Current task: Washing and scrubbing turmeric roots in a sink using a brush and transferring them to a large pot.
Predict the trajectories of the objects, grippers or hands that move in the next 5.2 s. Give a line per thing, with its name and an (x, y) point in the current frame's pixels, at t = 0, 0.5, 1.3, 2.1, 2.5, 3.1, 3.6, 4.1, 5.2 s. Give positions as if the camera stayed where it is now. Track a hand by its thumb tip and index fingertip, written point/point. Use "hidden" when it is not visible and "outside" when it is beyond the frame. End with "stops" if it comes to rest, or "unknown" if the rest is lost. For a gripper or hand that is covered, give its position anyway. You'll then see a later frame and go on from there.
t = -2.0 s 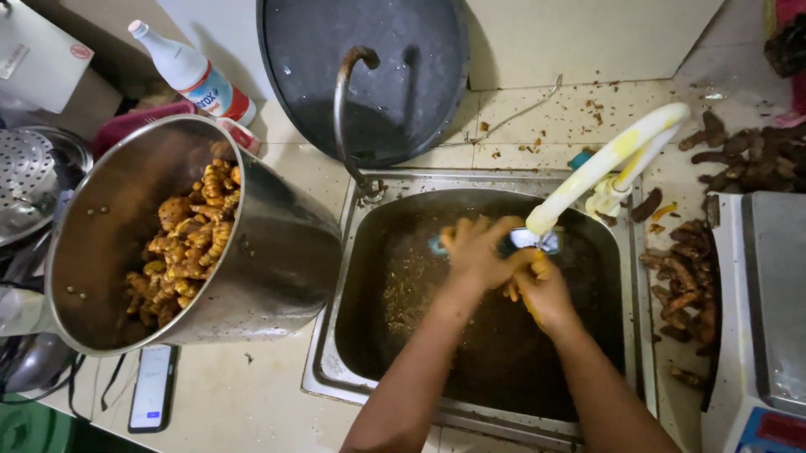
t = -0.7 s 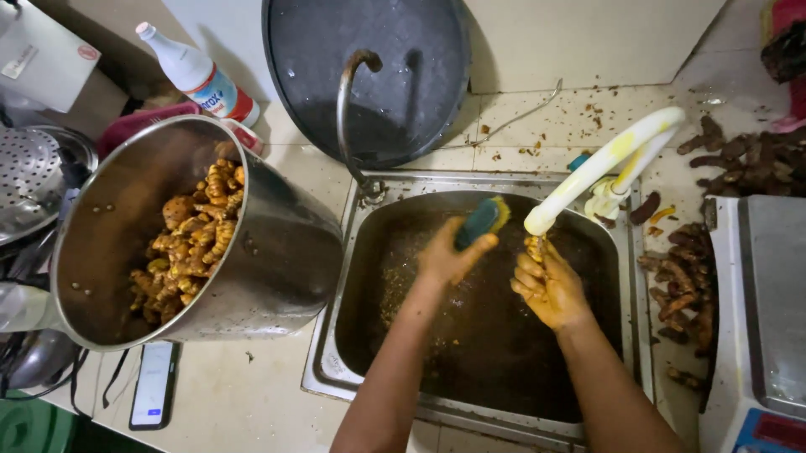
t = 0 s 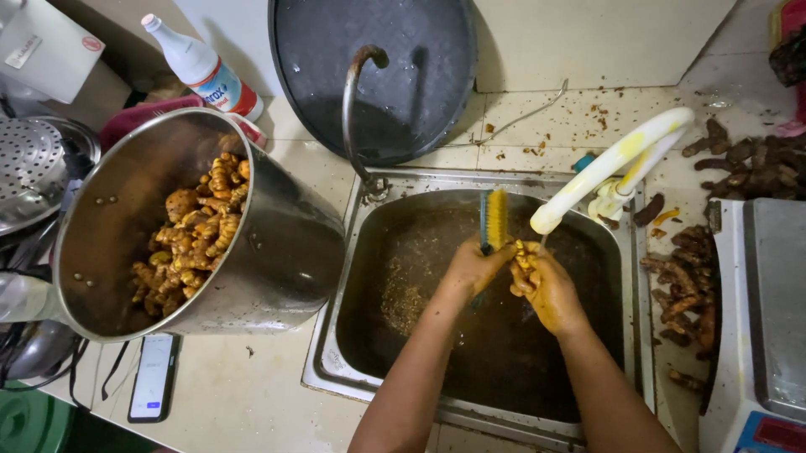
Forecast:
teal scrub brush with yellow bristles: (491, 229) (501, 228) (496, 233) (166, 223) (209, 198) (227, 194) (495, 250) (516, 262) (486, 262)
knobby turmeric root: (523, 263) (526, 258) (523, 270) (137, 230) hidden hidden hidden hidden hidden
left hand: (517, 249)/(510, 243) (521, 252)/(509, 247) (516, 254)/(509, 248) (179, 244)/(149, 213) (212, 235)/(191, 219) (232, 211)/(178, 182) (492, 282)/(487, 245) (518, 308)/(509, 265) (502, 281)/(481, 256)
right hand: (527, 258)/(519, 250) (522, 267)/(522, 258) (530, 253)/(522, 264) (506, 317)/(489, 299) (530, 351)/(519, 339) (541, 262)/(523, 246) (553, 255)/(532, 247) (532, 255)/(523, 253) (553, 247)/(524, 242)

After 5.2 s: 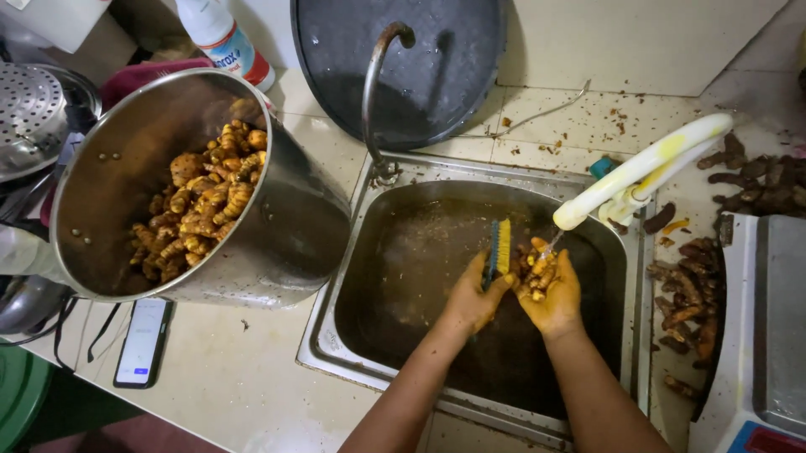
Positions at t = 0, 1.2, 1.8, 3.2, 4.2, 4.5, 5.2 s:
teal scrub brush with yellow bristles: (496, 255) (512, 267) (508, 237) (535, 275) (498, 225) (504, 241) (509, 228)
branched turmeric root cluster: (536, 269) (544, 268) (537, 272) (548, 281) (519, 272) (518, 269) (533, 258)
left hand: (511, 275)/(491, 249) (512, 286)/(500, 258) (530, 267)/(499, 225) (523, 304)/(523, 269) (492, 262)/(497, 228) (496, 275)/(503, 246) (524, 247)/(515, 233)
right hand: (563, 246)/(535, 239) (566, 250)/(547, 235) (551, 247)/(537, 245) (556, 248)/(548, 251) (520, 264)/(513, 252) (522, 264)/(515, 252) (529, 261)/(528, 245)

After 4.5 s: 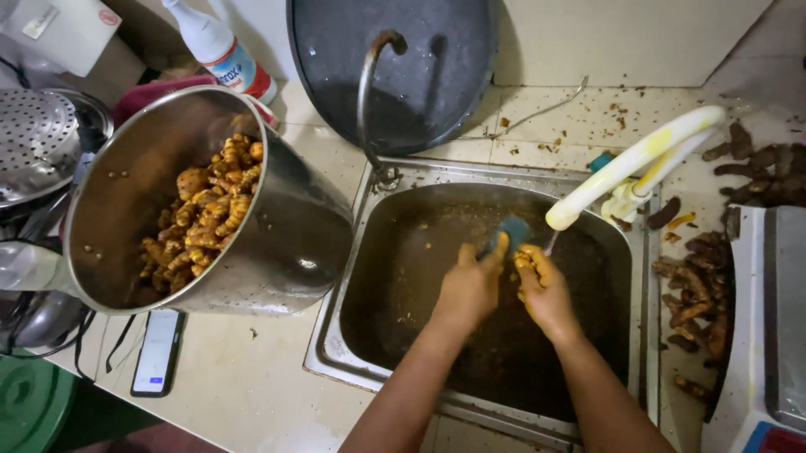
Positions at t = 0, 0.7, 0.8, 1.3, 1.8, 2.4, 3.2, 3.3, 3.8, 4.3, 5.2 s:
teal scrub brush with yellow bristles: (506, 239) (511, 226) (513, 226) (537, 247) (502, 226) (500, 233) (520, 227) (517, 233) (522, 227) (510, 229) (516, 237)
branched turmeric root cluster: (523, 267) (536, 256) (538, 254) (552, 270) (536, 258) (537, 256) (541, 253) (541, 255) (538, 254) (534, 267) (548, 270)
left hand: (499, 273)/(505, 245) (527, 244)/(517, 231) (527, 247)/(513, 226) (531, 276)/(531, 243) (503, 249)/(498, 213) (505, 261)/(491, 219) (536, 246)/(529, 249) (536, 248)/(526, 249) (522, 238)/(526, 245) (521, 247)/(514, 246) (527, 268)/(519, 255)
right hand: (526, 261)/(519, 249) (532, 258)/(530, 243) (539, 253)/(534, 240) (546, 258)/(540, 246) (536, 257)/(533, 246) (537, 260)/(537, 252) (547, 257)/(549, 256) (549, 256)/(549, 255) (542, 255)/(544, 252) (535, 252)/(532, 249) (581, 241)/(545, 231)

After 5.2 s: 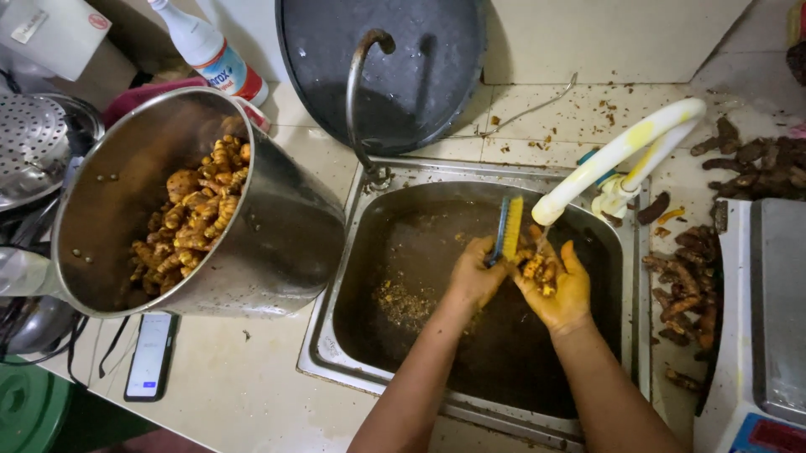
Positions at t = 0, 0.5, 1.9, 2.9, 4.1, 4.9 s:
teal scrub brush with yellow bristles: (506, 234) (508, 229) (505, 222) (514, 223) (521, 225) (507, 224)
left hand: (518, 265)/(510, 252) (522, 262)/(502, 254) (523, 248)/(517, 242) (508, 235)/(517, 244) (536, 244)/(536, 247) (536, 238)/(527, 242)
right hand: (571, 238)/(535, 228) (536, 233)/(522, 246) (537, 243)/(530, 245) (538, 246)/(529, 250) (564, 232)/(555, 236) (544, 249)/(546, 237)

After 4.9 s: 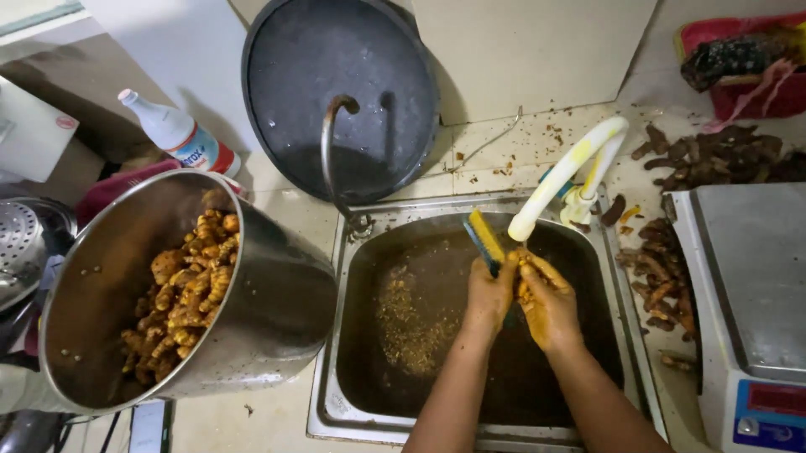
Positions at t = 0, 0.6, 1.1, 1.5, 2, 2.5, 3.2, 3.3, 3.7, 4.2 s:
teal scrub brush with yellow bristles: (487, 248) (511, 259) (508, 268) (509, 271) (448, 262) (477, 256) stops
branched turmeric root cluster: (523, 272) (517, 292) (517, 296) (517, 298) (519, 280) (523, 281) (515, 279) (516, 280) (517, 282) (521, 277)
left hand: (517, 256)/(510, 261) (516, 264)/(506, 244) (517, 273)/(507, 255) (517, 277)/(508, 259) (483, 270)/(463, 258) (508, 269)/(505, 276) (504, 265)/(503, 269) (505, 267)/(505, 269) (499, 268)/(498, 269) (507, 266)/(505, 257)
right hand: (526, 265)/(525, 253) (522, 275)/(514, 268) (520, 281)/(513, 275) (524, 288)/(514, 278) (513, 274)/(512, 259) (507, 281)/(513, 267) (509, 280)/(516, 269) (510, 279)/(516, 268) (509, 283)/(512, 271) (517, 276)/(518, 266)

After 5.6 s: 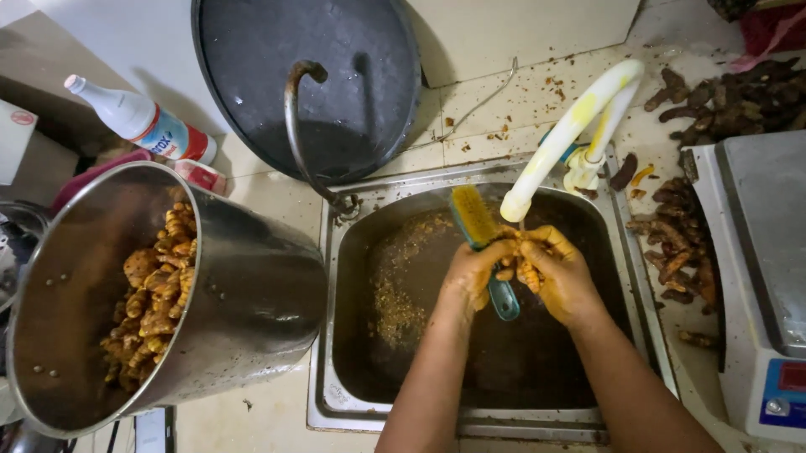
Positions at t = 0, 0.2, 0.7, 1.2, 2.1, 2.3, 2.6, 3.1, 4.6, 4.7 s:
left hand: (515, 245)/(509, 238) (517, 245)/(510, 240) (510, 243)/(506, 239) (517, 242)/(511, 242) (505, 238)/(502, 246) (507, 244)/(506, 253) (506, 241)/(503, 246) (523, 242)/(511, 245) (520, 242)/(510, 253) (520, 244)/(511, 254)

